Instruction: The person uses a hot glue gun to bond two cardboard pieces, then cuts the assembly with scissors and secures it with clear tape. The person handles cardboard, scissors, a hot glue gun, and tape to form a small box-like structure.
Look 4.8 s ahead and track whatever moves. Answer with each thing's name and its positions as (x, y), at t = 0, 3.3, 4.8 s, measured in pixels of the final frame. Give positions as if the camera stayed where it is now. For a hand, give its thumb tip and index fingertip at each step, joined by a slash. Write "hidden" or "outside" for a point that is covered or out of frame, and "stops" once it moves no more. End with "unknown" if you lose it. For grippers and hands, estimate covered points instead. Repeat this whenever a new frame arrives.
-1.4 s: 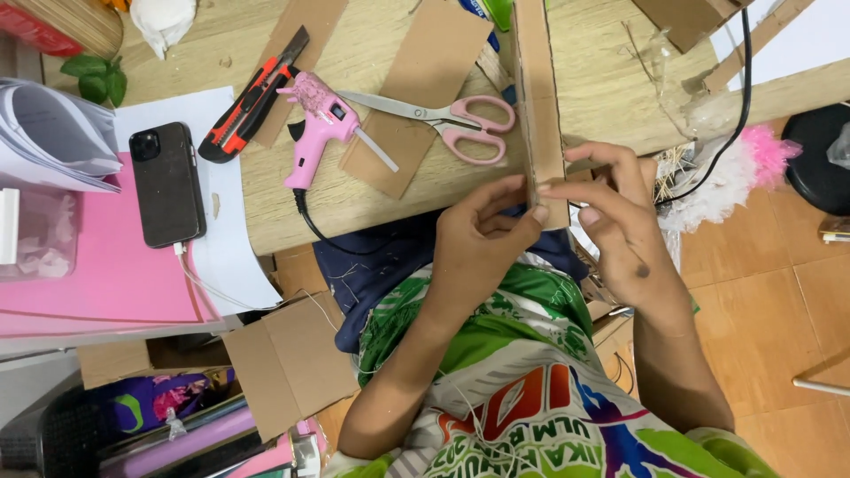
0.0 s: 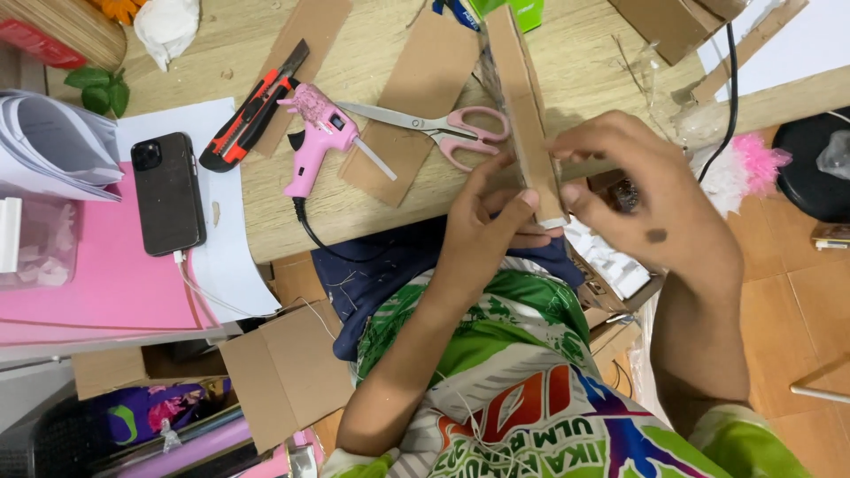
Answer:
long brown cardboard box: (526, 117) (533, 99) (531, 101)
right hand: (562, 190)/(551, 144) outside unknown

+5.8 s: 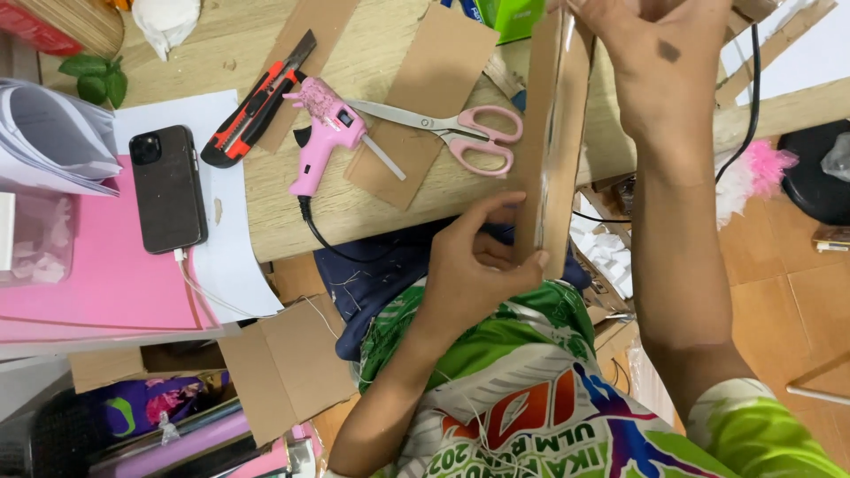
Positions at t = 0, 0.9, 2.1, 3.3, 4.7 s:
long brown cardboard box: (554, 135) (519, 158) (490, 161) (512, 173) (407, 282)
left hand: (543, 258)/(525, 199) (513, 283)/(488, 219) (497, 267)/(465, 224) (504, 278)/(474, 237) (330, 213)/(424, 207)

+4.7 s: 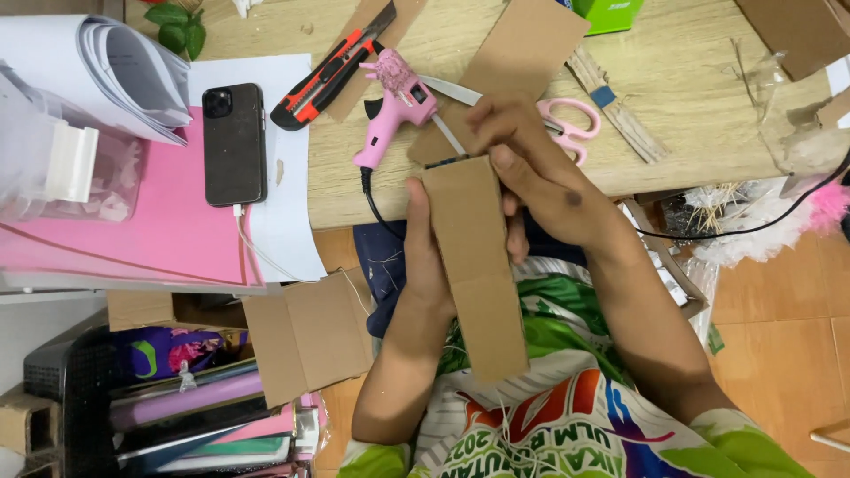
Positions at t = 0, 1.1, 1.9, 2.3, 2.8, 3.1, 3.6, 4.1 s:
long brown cardboard box: (477, 263) (165, 330) (448, 236) (490, 272) (500, 266) (479, 268) (491, 260) (460, 251)
left hand: (408, 183)/(505, 190) (0, 390)/(129, 242) (364, 201)/(460, 147) (415, 209)/(526, 187) (432, 212)/(506, 172) (390, 180)/(511, 151) (419, 183)/(502, 150) (361, 162)/(462, 126)

